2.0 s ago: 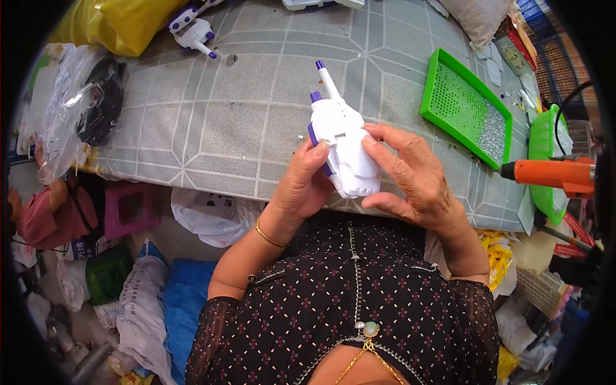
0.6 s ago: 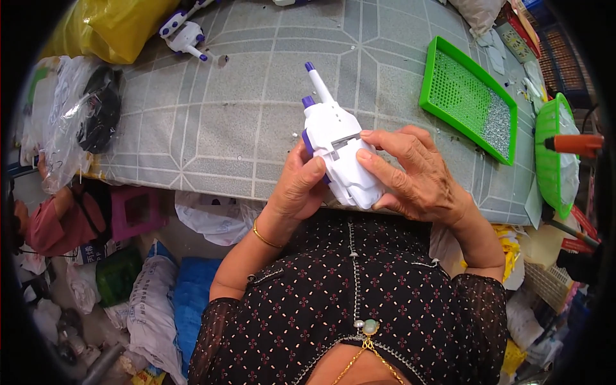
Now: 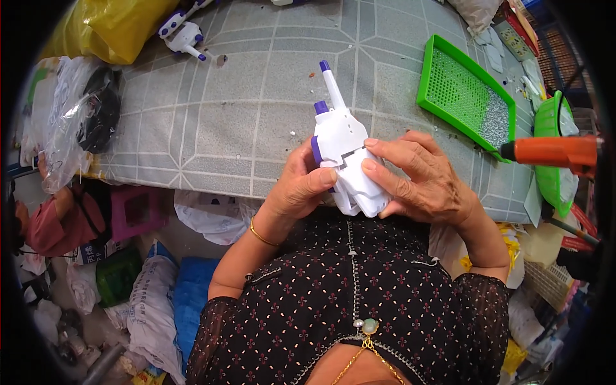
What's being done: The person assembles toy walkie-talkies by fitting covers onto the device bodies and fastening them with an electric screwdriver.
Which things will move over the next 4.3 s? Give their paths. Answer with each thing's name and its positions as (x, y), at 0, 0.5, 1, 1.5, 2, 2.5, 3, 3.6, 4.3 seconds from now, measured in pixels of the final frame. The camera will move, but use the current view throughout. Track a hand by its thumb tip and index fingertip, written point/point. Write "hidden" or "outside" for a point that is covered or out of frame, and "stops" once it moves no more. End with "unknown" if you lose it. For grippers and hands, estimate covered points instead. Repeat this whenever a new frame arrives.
white and purple toy walkie-talkie: (345, 154) (341, 150) (336, 147) (332, 137) (354, 125) (358, 127) (352, 129) (357, 132) hidden
white plastic battery cover: (365, 181) (364, 175) (352, 173) (348, 156) (377, 128) (377, 125) (365, 127) (370, 131) hidden
orange electric screwdriver: (556, 152) (556, 152) (556, 152) (556, 152) (556, 152) (556, 152) (556, 152) (581, 114) (546, 83)
left hand: (335, 172)/(346, 129) (333, 169)/(341, 124) (327, 165)/(337, 124) (327, 157)/(325, 117) (339, 174)/(322, 161) (374, 157)/(368, 100) (358, 150)/(357, 107) (365, 152)/(365, 105) unknown
right hand: (381, 215)/(366, 165) (380, 213)/(366, 165) (369, 205)/(357, 160) (369, 190)/(357, 146) (386, 155)/(387, 112) (393, 149)/(403, 114) (544, 139)/(564, 152) (525, 85)/(529, 72) (496, 66)/(501, 64)

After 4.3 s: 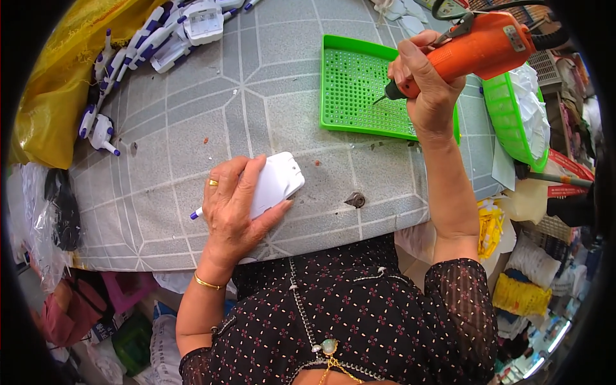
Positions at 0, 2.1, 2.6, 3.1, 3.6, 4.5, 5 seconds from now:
white and purple toy walkie-talkie: hidden (265, 186) (265, 185) (264, 186) (265, 187) (267, 180) (156, 289)
white plastic battery cover: hidden (279, 180) (280, 178) (279, 178) (281, 178) (284, 173) (156, 280)
orange electric screwdriver: (466, 55) (470, 74) (369, 143) (350, 140) (359, 154) (357, 208) hidden
right hand: (400, 48)/(409, 41) (424, 44)/(430, 36) (363, 111)/(354, 78) (331, 116)/(331, 85) (305, 137)/(322, 122) (289, 140)/(298, 116) (377, 76)/(396, 79)

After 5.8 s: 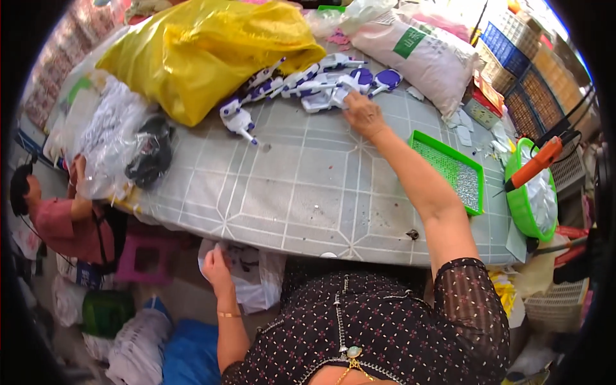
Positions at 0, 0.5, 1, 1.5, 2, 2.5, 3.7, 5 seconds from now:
orange electric screwdriver: (535, 164) (535, 164) (535, 164) (535, 164) (535, 164) (535, 164) (535, 164) (502, 120)
white and purple toy walkie-talkie: (345, 94) (329, 201) (328, 206) (331, 206) (343, 207) (339, 214) (342, 214) (370, 210)
white plastic battery cover: hidden hidden hidden hidden (496, 225) (355, 212) (352, 229) (372, 210)
left hand: (216, 248)/(223, 251) (287, 183)/(317, 179) (298, 189)/(328, 186) (302, 191)/(331, 187) (327, 209)/(333, 183) (331, 214)/(335, 193) (330, 218)/(344, 200) (368, 228)/(368, 194)
right hand: (344, 112)/(345, 100) (335, 238)/(331, 221) (480, 150)/(481, 147) (459, 144)/(465, 131) (504, 215)/(503, 210) (375, 206)/(376, 194) (359, 251)/(355, 222) (473, 111)/(480, 104)

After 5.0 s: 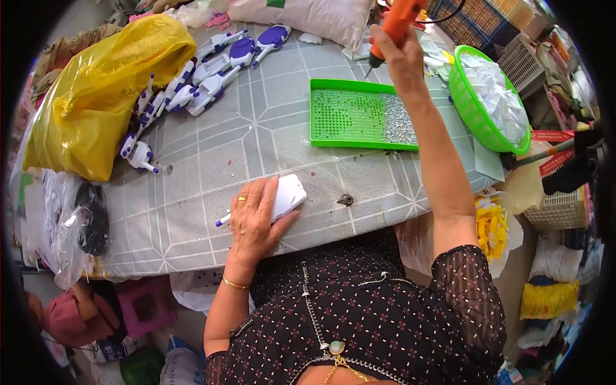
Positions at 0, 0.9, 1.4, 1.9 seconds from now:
orange electric screwdriver: (397, 23) (373, 65) (370, 69) (315, 109)
right hand: (371, 32)/(381, 20) (349, 79)/(355, 66) (348, 82)/(355, 69) (316, 116)/(306, 90)

